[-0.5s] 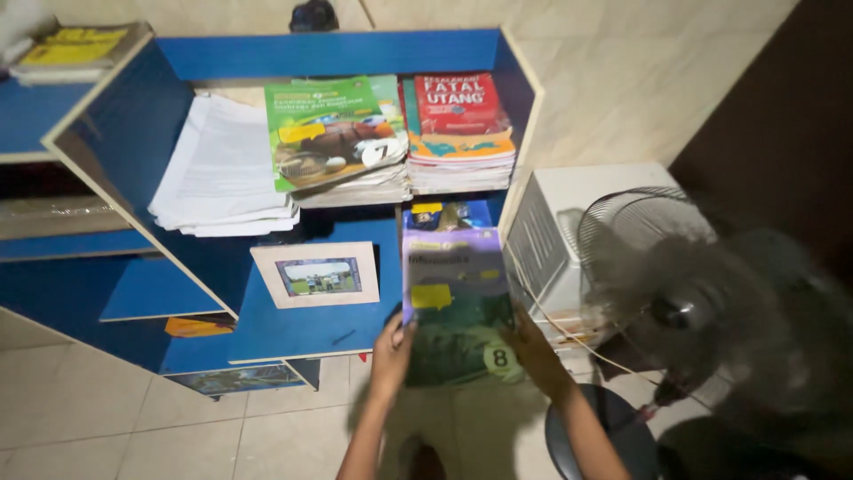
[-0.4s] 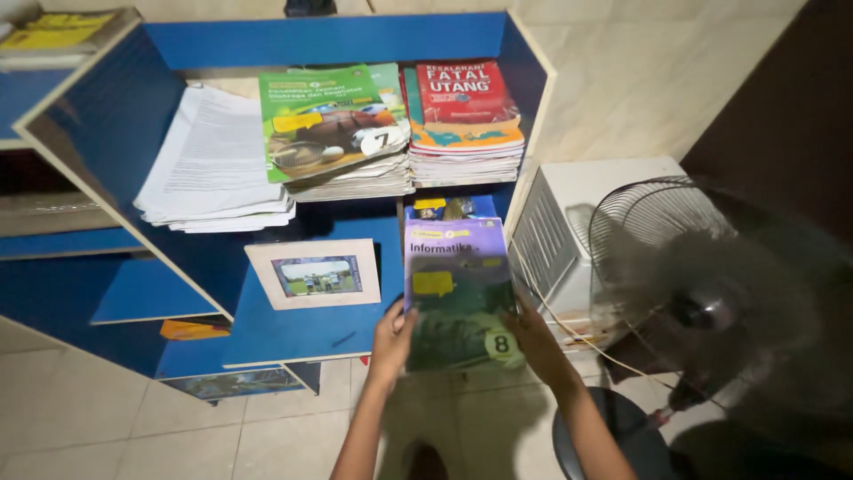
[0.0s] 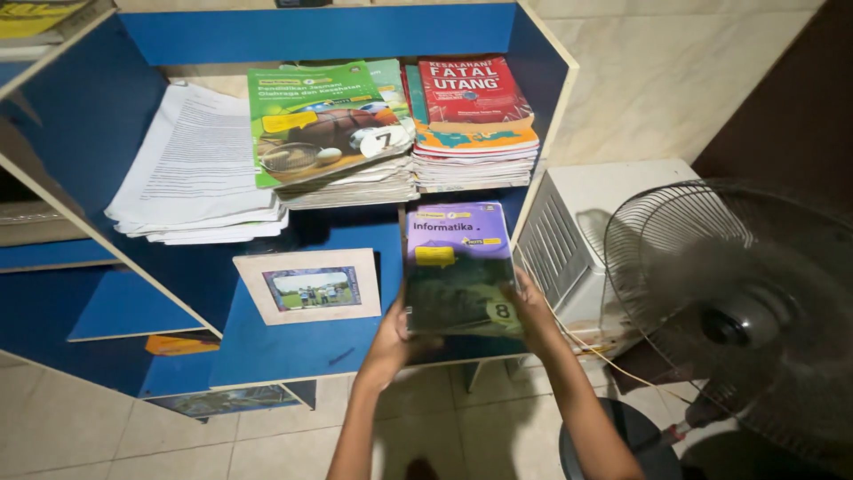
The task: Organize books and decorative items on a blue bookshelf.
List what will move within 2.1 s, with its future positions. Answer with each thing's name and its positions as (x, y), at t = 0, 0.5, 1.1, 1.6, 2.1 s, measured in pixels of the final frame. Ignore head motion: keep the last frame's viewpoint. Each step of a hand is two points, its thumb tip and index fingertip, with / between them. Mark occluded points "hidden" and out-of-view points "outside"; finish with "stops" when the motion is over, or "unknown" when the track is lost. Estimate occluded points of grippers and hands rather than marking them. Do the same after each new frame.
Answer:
purple and green Informatika textbook: (460, 271) (441, 209) (429, 151) (369, 2) (369, 2)
left hand: (438, 347)/(406, 275) (434, 283)/(409, 263) (446, 267)/(420, 242) (404, 282)/(401, 274) (249, 115)/(206, 104)
right hand: (505, 285)/(501, 266) (505, 282)/(507, 263) (517, 253)/(516, 265) (453, 247)/(445, 247) (381, 81)/(378, 90)

